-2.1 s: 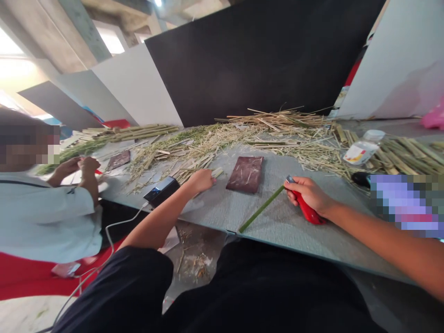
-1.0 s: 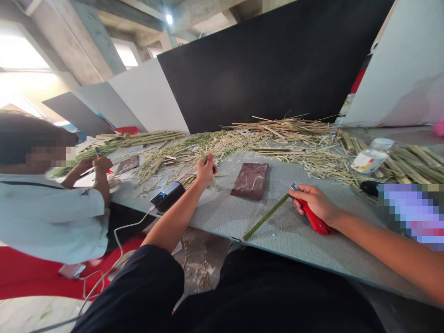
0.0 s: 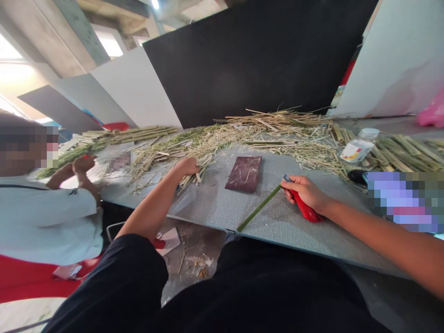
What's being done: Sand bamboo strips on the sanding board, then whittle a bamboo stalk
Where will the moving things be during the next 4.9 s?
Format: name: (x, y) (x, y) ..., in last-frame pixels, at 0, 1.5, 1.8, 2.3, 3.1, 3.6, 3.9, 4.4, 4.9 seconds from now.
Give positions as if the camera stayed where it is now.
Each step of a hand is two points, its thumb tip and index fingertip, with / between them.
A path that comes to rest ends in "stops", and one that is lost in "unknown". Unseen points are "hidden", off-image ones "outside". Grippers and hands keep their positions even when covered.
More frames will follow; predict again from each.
bunch of pale bamboo strips: (193, 174) (212, 159) (196, 168) (194, 170) (191, 171) (194, 164) (197, 164) (201, 162) (205, 163)
left hand: (198, 171)/(196, 170) (216, 139)/(213, 153) (208, 145)/(200, 148) unknown

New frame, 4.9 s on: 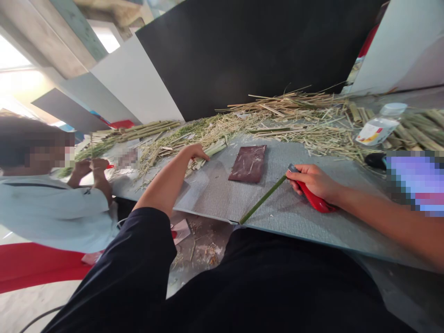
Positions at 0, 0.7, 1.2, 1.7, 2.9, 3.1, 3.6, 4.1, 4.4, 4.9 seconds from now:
red utility knife: (309, 194) (323, 181) (316, 187) (321, 193) (318, 198) (315, 198) (314, 198) (316, 198) (311, 197) (309, 194)
green bamboo stalk: (263, 200) (273, 192) (266, 198) (266, 201) stops
left hand: (210, 162)/(203, 158) (300, 170)/(297, 174) (286, 175)/(284, 169) (301, 187)/(289, 177) (305, 187)/(288, 182) (305, 185)/(288, 182) (303, 181)/(283, 178) (302, 182)/(285, 179) (298, 179)/(284, 177) (285, 179)/(281, 175)
right hand: (283, 172)/(294, 184) (295, 160)/(306, 170) (291, 171)/(294, 182) (291, 181)/(300, 192) (289, 184)/(301, 191) (287, 183)/(298, 191) (287, 179)/(298, 186) (287, 183)/(297, 189) (285, 173)/(296, 185) (287, 170)/(292, 182)

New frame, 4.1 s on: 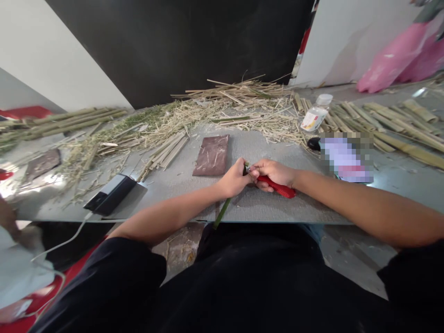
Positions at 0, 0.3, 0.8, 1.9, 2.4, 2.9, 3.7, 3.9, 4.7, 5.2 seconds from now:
left hand: (262, 172)/(247, 171) (259, 169)/(246, 169) (247, 171)/(243, 168) (256, 174)/(246, 166) (259, 167)/(249, 170) (265, 170)/(250, 170) (262, 171)/(248, 170) (260, 171)/(248, 170) (255, 169)/(247, 168) (252, 163)/(245, 164)
right hand: (249, 175)/(258, 179) (246, 166)/(257, 175) (248, 162)/(253, 174) (250, 168)/(257, 179) (249, 168)/(255, 176) (249, 169)/(259, 177) (249, 171)/(258, 177) (249, 172)/(258, 177) (248, 171)/(257, 176) (248, 163)/(255, 173)

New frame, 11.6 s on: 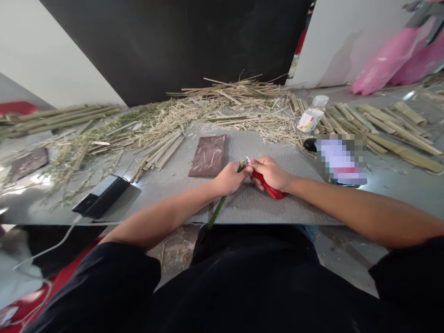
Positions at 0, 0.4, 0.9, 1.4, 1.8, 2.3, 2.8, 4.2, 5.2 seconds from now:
red utility knife: (266, 183) (268, 187) (266, 173) (260, 171) (258, 172) (261, 167) (263, 166) (262, 173) (259, 173)
green bamboo stalk: (225, 196) (223, 198) (221, 193) (215, 178) (216, 179) (215, 176) (224, 168) (228, 181) (225, 177)
left hand: (259, 167)/(245, 176) (263, 178)/(248, 177) (254, 173)/(241, 171) (238, 163)/(233, 164) (243, 162)/(238, 167) (240, 158)/(235, 164) (244, 153)/(239, 158) (250, 168)/(246, 164) (253, 167)/(243, 167)
right hand: (246, 163)/(254, 176) (243, 171)/(256, 182) (252, 151)/(253, 163) (245, 158)/(243, 173) (246, 161)/(244, 177) (250, 156)/(249, 172) (253, 156)/(251, 170) (248, 162)/(253, 179) (244, 164)/(251, 179)

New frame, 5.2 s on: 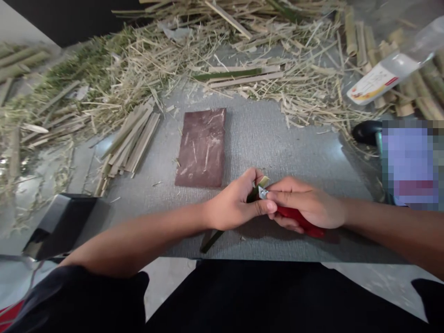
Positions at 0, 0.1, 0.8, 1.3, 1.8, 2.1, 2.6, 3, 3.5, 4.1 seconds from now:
left hand: (285, 208)/(261, 193) (285, 207)/(262, 193) (288, 210)/(261, 193) (287, 210)/(259, 194) (291, 216)/(258, 195) (292, 213)/(260, 198) (291, 212)/(262, 199) (289, 205)/(263, 199) stops

